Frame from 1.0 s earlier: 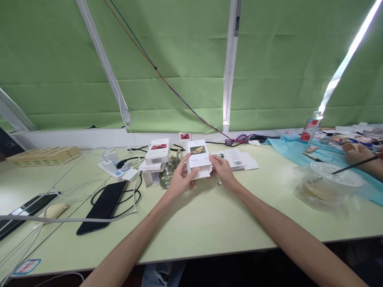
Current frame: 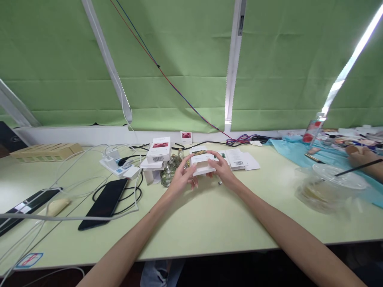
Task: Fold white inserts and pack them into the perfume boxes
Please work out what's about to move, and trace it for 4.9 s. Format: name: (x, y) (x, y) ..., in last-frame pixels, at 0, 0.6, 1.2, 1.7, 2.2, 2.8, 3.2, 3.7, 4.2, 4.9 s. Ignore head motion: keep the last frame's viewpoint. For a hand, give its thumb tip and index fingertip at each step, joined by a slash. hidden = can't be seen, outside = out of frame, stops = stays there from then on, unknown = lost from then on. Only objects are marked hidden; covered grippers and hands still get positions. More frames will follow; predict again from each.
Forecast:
white perfume box with yellow flower picture: (202, 162) (201, 162) (200, 162) (200, 162) (199, 161) (198, 160) (198, 160) (198, 159) stops
right hand: (208, 160)/(206, 153) (205, 164)/(205, 154) (204, 164)/(205, 153) (204, 164)/(204, 153) (205, 164)/(203, 153) (204, 167)/(201, 154) (206, 165)/(201, 153) (204, 170)/(202, 151) (203, 168)/(201, 153) (201, 168)/(200, 155)

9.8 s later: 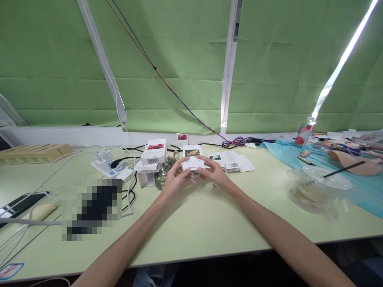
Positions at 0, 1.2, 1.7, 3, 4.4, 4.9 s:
white perfume box with yellow flower picture: (193, 158) (193, 158) (193, 158) (193, 158) (201, 160) (194, 164)
left hand: (193, 168)/(189, 159) (192, 167)/(189, 160) (195, 169)/(191, 160) (193, 167)/(192, 160) (196, 172)/(188, 154) (193, 167)/(181, 152)
right hand: (198, 169)/(196, 158) (197, 169)/(195, 158) (198, 168)/(196, 159) (197, 169)/(196, 158) (207, 158)/(205, 157) (202, 164)/(202, 157)

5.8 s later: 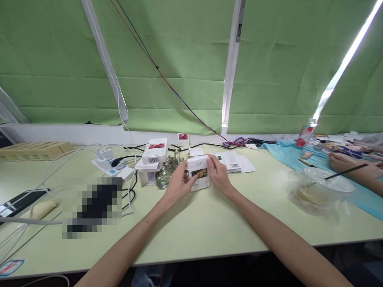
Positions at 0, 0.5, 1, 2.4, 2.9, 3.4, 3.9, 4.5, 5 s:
left hand: (198, 175)/(194, 164) (196, 173)/(189, 163) (190, 165)/(190, 168) (187, 163)/(187, 171) (187, 161)/(186, 176) (190, 164)/(184, 177) (189, 167)/(183, 178) (195, 176)/(188, 179) (196, 180)/(190, 180)
right hand: (209, 159)/(204, 157) (208, 160)/(201, 158) (212, 158)/(205, 163) (214, 162)/(209, 163) (213, 165)/(207, 167) (212, 167)/(206, 169) (212, 168)/(205, 169) (215, 166)/(208, 168) (215, 166)/(208, 168)

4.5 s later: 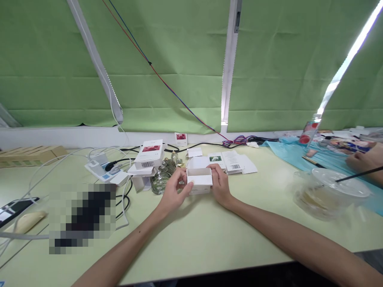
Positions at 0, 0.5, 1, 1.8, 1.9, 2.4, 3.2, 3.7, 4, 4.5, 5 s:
left hand: (192, 181)/(185, 185) (193, 185)/(187, 185) (197, 182)/(191, 181) (195, 182)/(188, 184) (195, 181)/(188, 179) (193, 179)/(188, 175) (183, 173)/(184, 170) (182, 184)/(185, 178) (197, 202)/(204, 204) (202, 204)/(205, 210) (205, 205)/(205, 211)
right hand: (214, 169)/(207, 171) (214, 169)/(207, 171) (217, 167)/(210, 169) (215, 168)/(209, 170) (215, 168)/(208, 170) (214, 169)/(207, 171) (206, 154)/(203, 150) (201, 154)/(198, 151) (198, 155)/(199, 154) (197, 152)/(197, 151) (198, 151)/(197, 150)

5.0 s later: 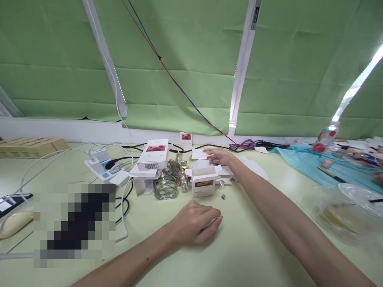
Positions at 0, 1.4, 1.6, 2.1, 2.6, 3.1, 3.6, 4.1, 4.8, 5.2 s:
white perfume box with yellow flower picture: (203, 183) (203, 183) (203, 183) (204, 180) (205, 184) (206, 186) (209, 198) (213, 201) (215, 206) (217, 208)
white cardboard insert: (200, 154) (224, 147) (228, 151) (228, 158) (228, 158) (228, 158) (231, 157) stops
left hand: (215, 218)/(216, 225) (217, 212)/(216, 218) (216, 210)/(222, 209) (214, 204)/(220, 192) (202, 189)/(198, 193) (197, 185)/(199, 183) (196, 187)/(195, 184) (199, 185)/(196, 177) (205, 190)/(198, 184) (206, 193)/(198, 197)
right hand: (205, 153)/(203, 152) (228, 157)/(228, 156) (231, 162)/(230, 159) (233, 166)/(232, 165) stops

